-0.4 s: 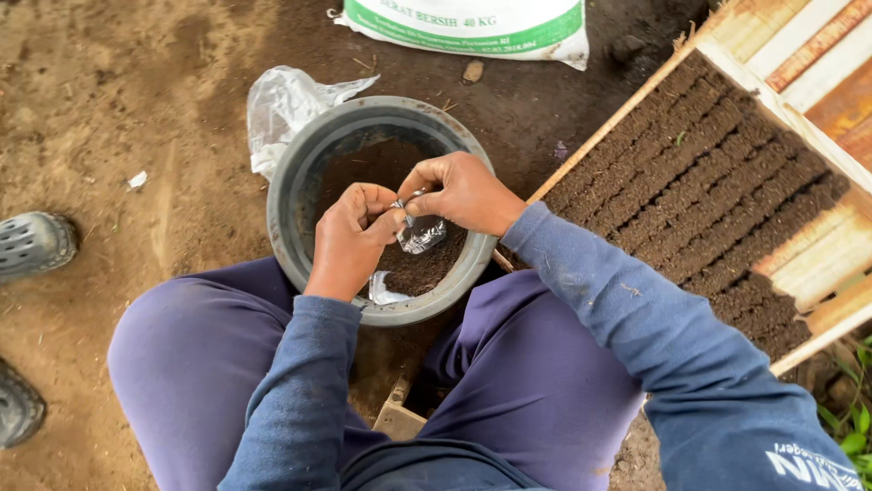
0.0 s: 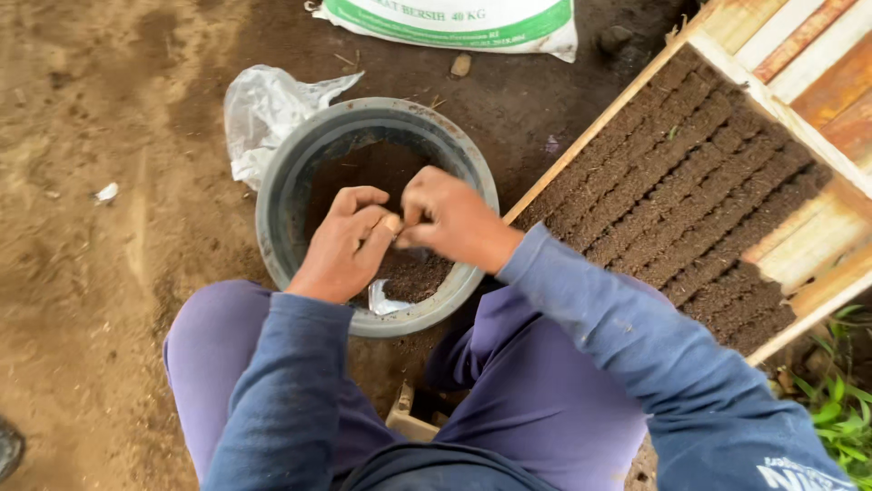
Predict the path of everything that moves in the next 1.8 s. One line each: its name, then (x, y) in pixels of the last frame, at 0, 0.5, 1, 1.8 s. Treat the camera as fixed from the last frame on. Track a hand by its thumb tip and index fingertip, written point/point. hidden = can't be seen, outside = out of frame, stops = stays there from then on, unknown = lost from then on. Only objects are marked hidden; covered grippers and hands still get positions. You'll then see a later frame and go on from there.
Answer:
small silver foil seed packet: (411, 251) (382, 220) (358, 195) hidden
left hand: (389, 219)/(391, 227) (325, 190)/(342, 209) (336, 215)/(335, 218) (345, 197)/(351, 210)
right hand: (398, 239)/(412, 230) (351, 229)/(363, 224) (344, 178)/(356, 182) (352, 219)/(359, 217)

